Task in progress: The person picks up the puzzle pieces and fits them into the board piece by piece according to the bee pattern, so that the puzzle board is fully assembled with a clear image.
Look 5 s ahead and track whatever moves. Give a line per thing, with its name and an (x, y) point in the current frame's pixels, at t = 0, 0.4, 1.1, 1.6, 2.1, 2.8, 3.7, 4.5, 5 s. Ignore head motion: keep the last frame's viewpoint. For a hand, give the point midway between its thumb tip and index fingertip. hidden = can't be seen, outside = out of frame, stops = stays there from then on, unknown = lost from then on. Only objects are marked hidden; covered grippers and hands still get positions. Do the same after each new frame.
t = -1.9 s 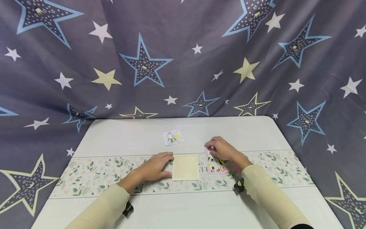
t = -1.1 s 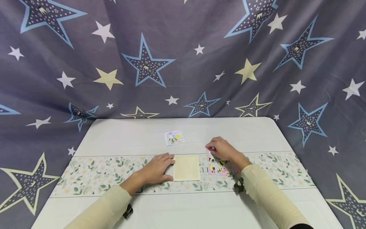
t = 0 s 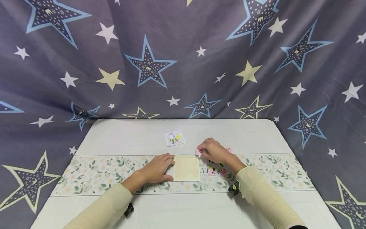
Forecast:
pink corner puzzle piece with red flower: (199, 153) (191, 156) (181, 160) stops
right hand: (195, 151) (187, 155) (177, 159) (175, 160) (175, 161) (187, 150) (213, 148) stops

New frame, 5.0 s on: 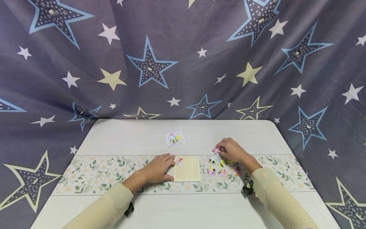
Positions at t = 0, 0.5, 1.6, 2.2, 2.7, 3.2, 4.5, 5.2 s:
pink edge puzzle piece with blue wing tip: (216, 151) (210, 152) (194, 158) (186, 161) stops
right hand: (213, 150) (207, 151) (190, 157) (184, 161) (182, 161) (182, 161) (210, 148) (223, 150)

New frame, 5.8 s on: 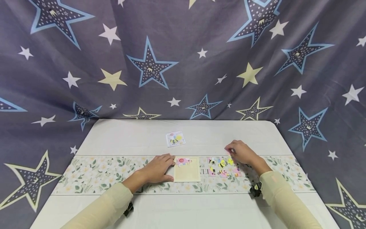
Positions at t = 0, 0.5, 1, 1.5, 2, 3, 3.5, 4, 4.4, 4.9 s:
pink patterned corner puzzle piece: (228, 152) (220, 154) (209, 157) (201, 159) (194, 162) stops
right hand: (223, 151) (215, 152) (205, 155) (196, 158) (189, 160) (189, 161) (193, 155) (200, 156) (205, 159) (206, 160)

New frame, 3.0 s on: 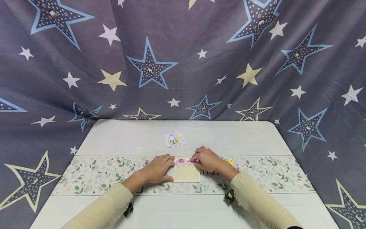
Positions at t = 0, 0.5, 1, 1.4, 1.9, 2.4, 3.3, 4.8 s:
puzzle piece with bee tail: hidden hidden hidden (211, 161) (211, 161) (209, 161) (193, 165) (179, 169)
right hand: (189, 162) (193, 155) (200, 157) (205, 160) (206, 161) (204, 159) (189, 163) (175, 168)

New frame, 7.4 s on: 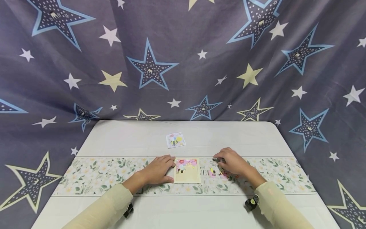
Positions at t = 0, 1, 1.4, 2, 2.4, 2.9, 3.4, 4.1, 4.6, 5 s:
puzzle piece with black and yellow stripes: (221, 162) (222, 165) (216, 165) (201, 166) (192, 168) (187, 169) stops
right hand: (211, 161) (217, 164) (211, 163) (196, 164) (188, 166) (183, 168) (182, 168) (182, 169) (185, 165) (193, 162)

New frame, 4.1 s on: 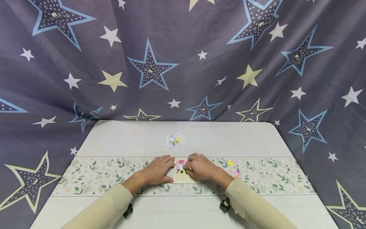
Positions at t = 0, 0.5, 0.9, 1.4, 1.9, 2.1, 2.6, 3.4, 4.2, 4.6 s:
puzzle piece with yellow bee head: (231, 163) (231, 163) (231, 163) (231, 163) (231, 163) (231, 163) (231, 163) (231, 163) (223, 163) (214, 163)
right hand: (182, 170) (185, 165) (192, 162) (201, 160) (211, 157) (215, 158) (223, 158) (227, 162) (219, 162) (210, 162)

